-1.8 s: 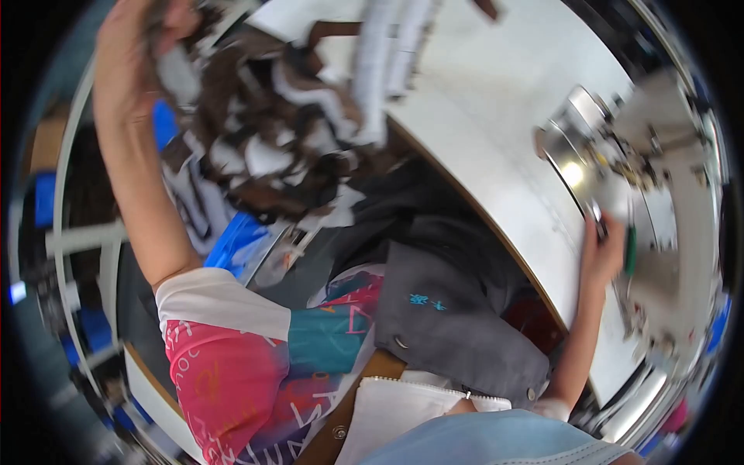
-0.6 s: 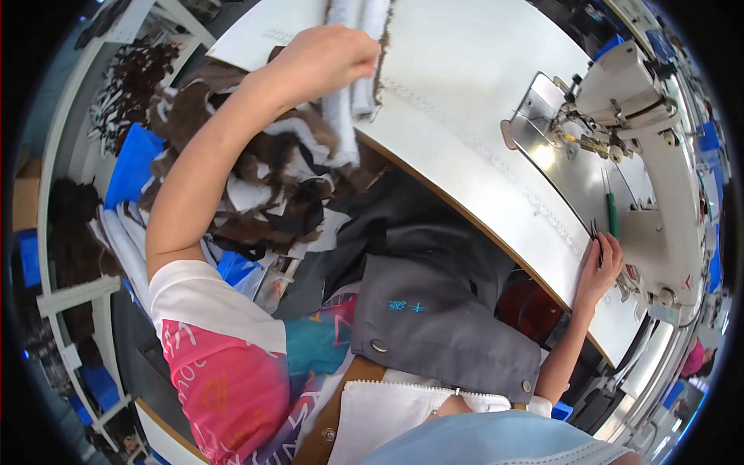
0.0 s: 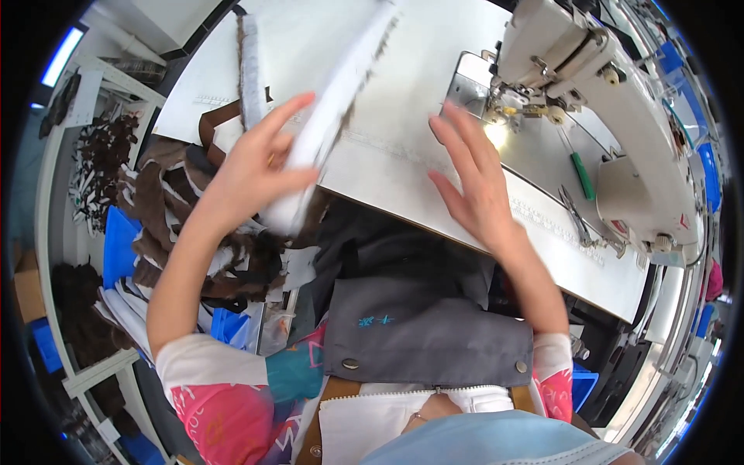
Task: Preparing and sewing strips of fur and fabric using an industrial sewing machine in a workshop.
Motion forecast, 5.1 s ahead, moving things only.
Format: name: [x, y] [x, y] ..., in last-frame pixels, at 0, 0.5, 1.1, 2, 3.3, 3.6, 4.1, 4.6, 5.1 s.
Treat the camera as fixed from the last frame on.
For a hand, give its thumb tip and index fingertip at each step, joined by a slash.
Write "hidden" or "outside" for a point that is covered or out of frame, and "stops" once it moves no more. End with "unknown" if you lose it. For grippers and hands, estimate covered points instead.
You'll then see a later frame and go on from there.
white and brown fur strip: [335, 107] [349, 143] [407, 139] [453, 148] [422, 185] [406, 175] [440, 252] [467, 247] [469, 245]
metal thread snips on a chain: [570, 203] [570, 203] [570, 203] [570, 203] [570, 203] [571, 215] [573, 232] [479, 295] [452, 263]
left hand: [314, 180]/[308, 107] [325, 57]/[355, 57] [351, 3]/[359, 16] [478, 145]/[477, 174] [401, 224]/[429, 223] [393, 235]/[399, 228] [322, 320]/[314, 307] [421, 279]/[418, 279] [436, 281]/[436, 276]
right hand: [440, 172]/[432, 128] [381, 230]/[371, 234] [462, 295]/[452, 308] [468, 273]/[458, 295] [414, 165]/[414, 168] [548, 204]/[550, 187] [578, 242]/[581, 231] [480, 307]/[484, 274] [464, 275]/[465, 257]

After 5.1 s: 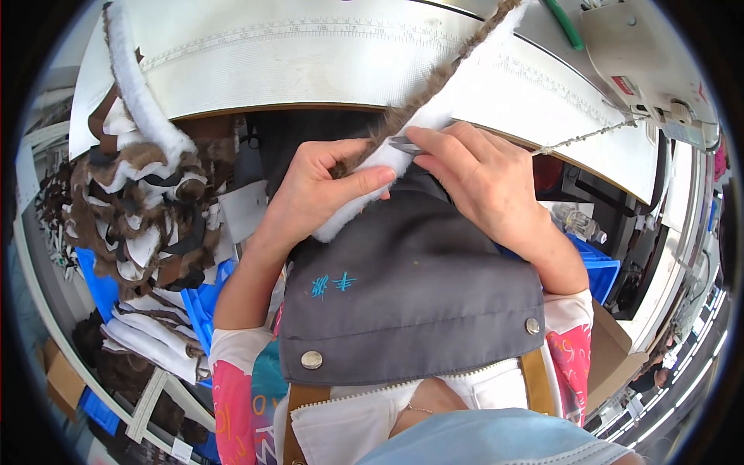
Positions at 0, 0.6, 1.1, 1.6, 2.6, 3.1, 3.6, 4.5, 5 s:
white and brown fur strip: [421, 114] [427, 114] [429, 110] [426, 110] [426, 119] [420, 126] [416, 131] [420, 124] [445, 94]
metal thread snips on a chain: [407, 145] [407, 137] [413, 135] [420, 131] [434, 122] [420, 137] [425, 133] [440, 151] [429, 148]
left hand: [390, 176]/[391, 168] [394, 171]/[401, 142] [391, 176]/[396, 152] [398, 166]/[393, 155] [400, 157]/[393, 150] [402, 161]/[404, 134] [401, 165]/[403, 144] [400, 152]/[401, 152] [395, 142]/[397, 152]
right hand: [428, 158]/[419, 132] [433, 155]/[419, 130] [430, 152]/[425, 127] [435, 148]/[431, 125] [447, 137]/[447, 114] [439, 153]/[436, 131] [443, 149]/[439, 125] [441, 168]/[439, 134] [442, 166]/[432, 131]

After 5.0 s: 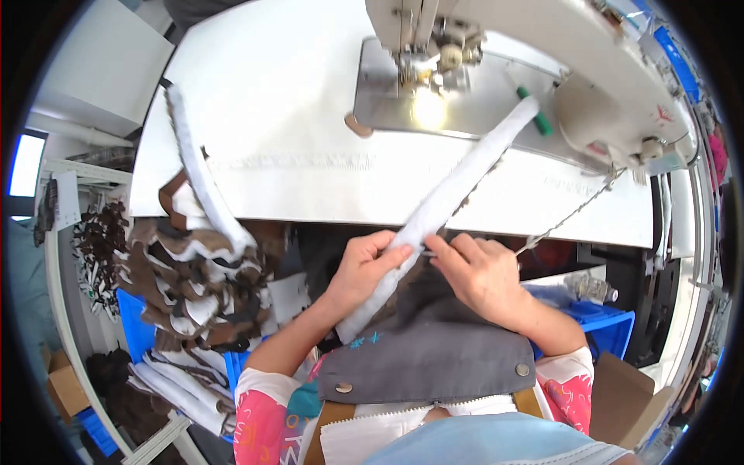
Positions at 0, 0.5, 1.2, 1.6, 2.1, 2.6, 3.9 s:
white and brown fur strip: [442, 207] [453, 206] [447, 204] [464, 201] [466, 212] [467, 208] [447, 176]
metal thread snips on a chain: [429, 252] [454, 248] [476, 235] [490, 227] [485, 230] [487, 227] hidden
left hand: [406, 249]/[409, 256] [414, 251]/[424, 254] [412, 243]/[421, 235] [438, 229]/[451, 224] [445, 240]/[436, 239] [444, 236]/[434, 235] [432, 199]/[435, 195]
right hand: [443, 264]/[432, 238] [448, 259]/[439, 235] [439, 261]/[438, 252] [468, 235]/[473, 243] [459, 242]/[458, 246] [465, 235]/[467, 243] [458, 238]/[449, 225]

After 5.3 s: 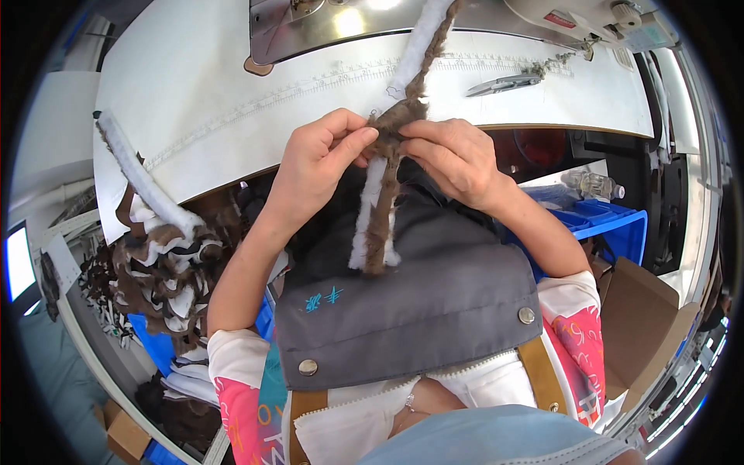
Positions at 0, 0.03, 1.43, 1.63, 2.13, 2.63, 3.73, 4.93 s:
white and brown fur strip: [403, 107] [404, 107] [411, 111] [405, 112] [404, 106] [406, 105] [412, 127] [391, 123]
left hand: [371, 133]/[370, 140] [370, 134]/[369, 140] [401, 158]/[378, 114] [405, 175]/[412, 164] [380, 126]/[405, 140] [395, 97]/[407, 100] [373, 165]/[396, 119] [357, 126]/[383, 102]
right hand: [419, 154]/[412, 142] [418, 155]/[412, 144] [410, 146]/[411, 155] [432, 117]/[431, 128] [407, 154]/[420, 171] [396, 196]/[419, 195] [409, 154]/[404, 163] [388, 202]/[404, 196]

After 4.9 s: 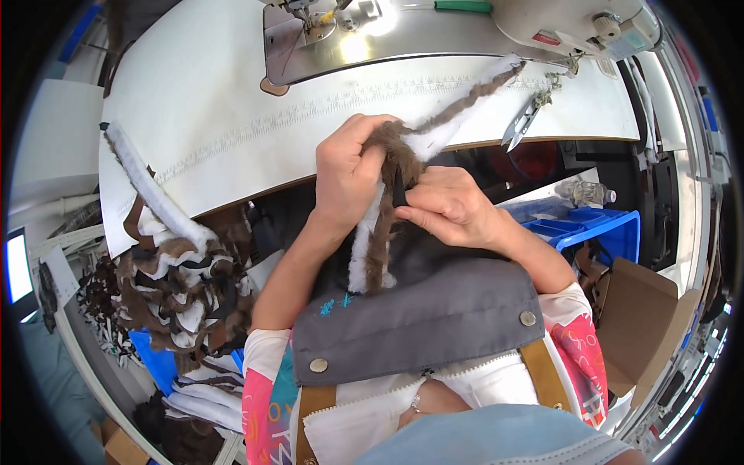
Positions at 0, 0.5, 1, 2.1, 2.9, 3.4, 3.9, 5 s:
white and brown fur strip: [401, 142] [412, 128] [472, 101] [162, 181] [258, 138] [278, 126] [297, 113] [312, 85]
metal thread snips on a chain: [522, 122] [522, 122] [522, 122] [522, 122] [522, 122] [520, 124] [561, 72] [561, 72]
left hand: [369, 145]/[393, 123] [388, 140]/[399, 115] [445, 156]/[449, 133] [89, 160]/[108, 143] [203, 116]/[236, 84] [270, 88]/[276, 95] [283, 69]/[291, 69] [274, 79]/[295, 60]
right hand: [400, 213]/[414, 208] [418, 145]/[427, 148] [441, 181]/[431, 154] [394, 232]/[409, 236] [335, 165]/[337, 157] [515, 126]/[501, 105] [386, 92]/[362, 80] [334, 80]/[328, 74]

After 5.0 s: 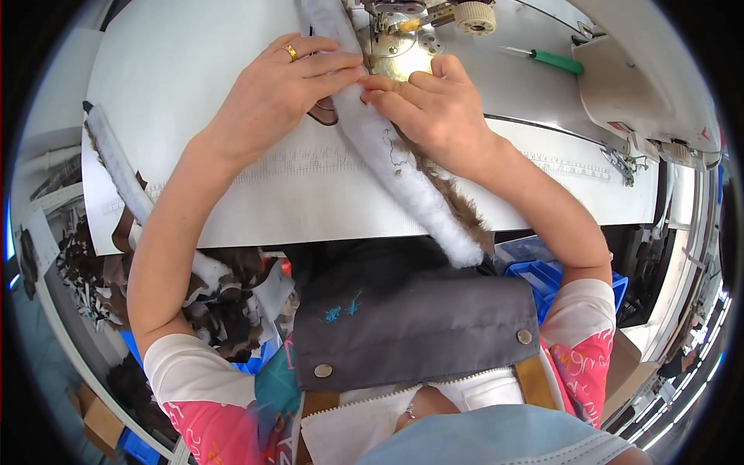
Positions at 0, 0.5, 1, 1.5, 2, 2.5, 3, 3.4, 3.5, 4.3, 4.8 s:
white and brown fur strip: [366, 110] [384, 86] [386, 91] [384, 86] [388, 81] [384, 94] [382, 109] [381, 116] stops
green-handled awl: [551, 60] [551, 60] [551, 60] [551, 60] [551, 60] [551, 60] [537, 59] [411, 106] [410, 105] [417, 104] [418, 106]
left hand: [316, 87]/[350, 70] [334, 37]/[355, 27] [343, 64]/[368, 50] [348, 56]/[365, 47] [342, 46]/[366, 35] [371, 86]/[379, 68] [374, 106]/[381, 82] stops
right hand: [394, 110]/[390, 102] [401, 72]/[402, 67] [406, 78]/[393, 57] [407, 77]/[404, 66] [442, 100]/[413, 61] [399, 237]/[398, 225] [547, 71]/[551, 66] [413, 130]/[428, 104] [407, 131]/[421, 105] [418, 127]/[422, 93] [416, 129]/[420, 89]

